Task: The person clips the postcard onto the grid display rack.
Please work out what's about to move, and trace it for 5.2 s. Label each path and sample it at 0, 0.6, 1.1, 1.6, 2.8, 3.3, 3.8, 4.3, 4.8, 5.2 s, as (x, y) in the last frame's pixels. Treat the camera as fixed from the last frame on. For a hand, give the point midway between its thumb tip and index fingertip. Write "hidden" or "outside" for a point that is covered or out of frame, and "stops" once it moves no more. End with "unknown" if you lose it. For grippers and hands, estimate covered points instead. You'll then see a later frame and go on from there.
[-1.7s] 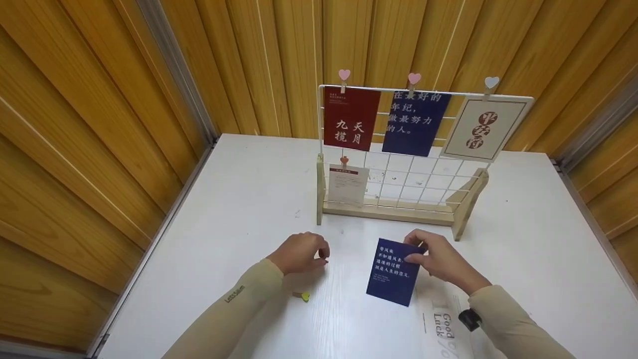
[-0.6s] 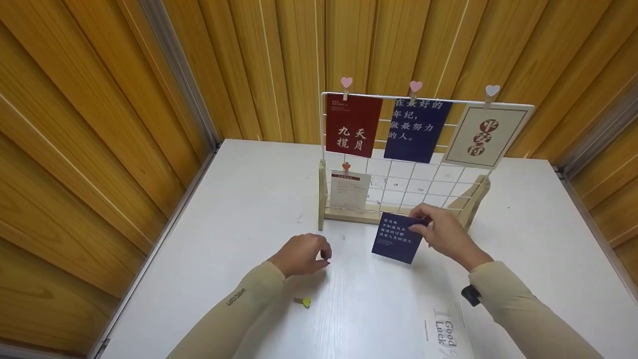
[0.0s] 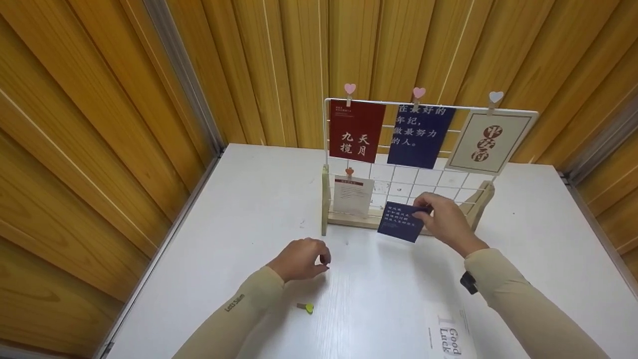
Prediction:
small navy blue postcard with white text: (402, 221) (399, 207) (398, 203) stops
left hand: (333, 270) (334, 271) (333, 272) (340, 267) (392, 202) (398, 192) (401, 189) (402, 186) stops
right hand: (421, 216) (418, 204) (417, 196) (419, 191) stops

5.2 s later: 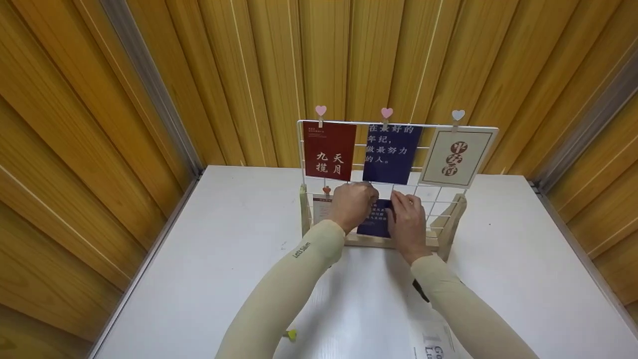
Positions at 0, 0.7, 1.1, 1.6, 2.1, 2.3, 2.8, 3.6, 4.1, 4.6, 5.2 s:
white Good Luck postcard: (434, 348) (434, 348) (434, 348) (434, 348) (434, 348) (434, 348) (434, 348) (434, 348) (434, 348) outside (435, 358)
left hand: (378, 199) (376, 202) (382, 197) (382, 196) (381, 198) (381, 201) (365, 217) (332, 289) (300, 329) (299, 333) (303, 322)
right hand: (395, 203) (395, 204) (396, 203) (395, 204) (397, 206) (401, 209) (422, 241) (434, 330) (440, 345) (442, 344) (447, 333)

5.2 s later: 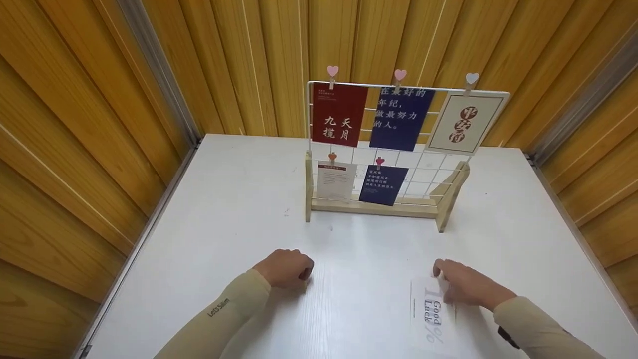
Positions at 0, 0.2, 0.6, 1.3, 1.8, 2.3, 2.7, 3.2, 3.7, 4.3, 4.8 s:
white Good Luck postcard: (433, 314) (429, 302) (426, 282) (424, 252) (428, 223) (435, 201) (430, 194) (428, 191) (428, 187) stops
yellow heart clip: hidden hidden hidden (321, 255) (324, 253) (333, 251) (334, 254) (334, 252) (337, 246) (370, 210) (405, 182)
left hand: (309, 283) (315, 274) (324, 268) (327, 260) (329, 259) (338, 258) (338, 258) (340, 257) (344, 250) (377, 214) (411, 186)
right hand: (444, 292) (444, 283) (443, 264) (447, 244) (453, 221) (460, 203) (456, 195) (452, 186) (451, 176) stops

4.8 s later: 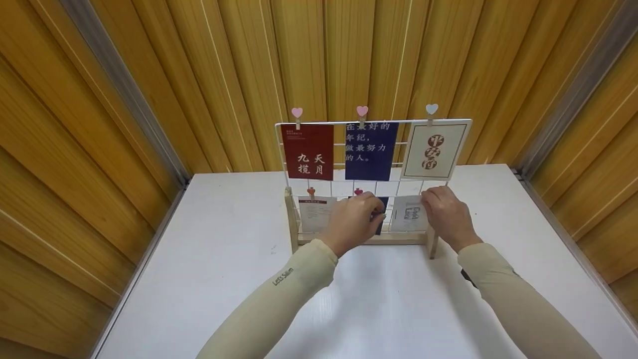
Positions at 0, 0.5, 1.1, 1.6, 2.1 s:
yellow heart clip: (381, 213) (392, 205) hidden hidden hidden
left hand: (388, 217) (401, 207) (413, 200) (419, 198) (419, 200)

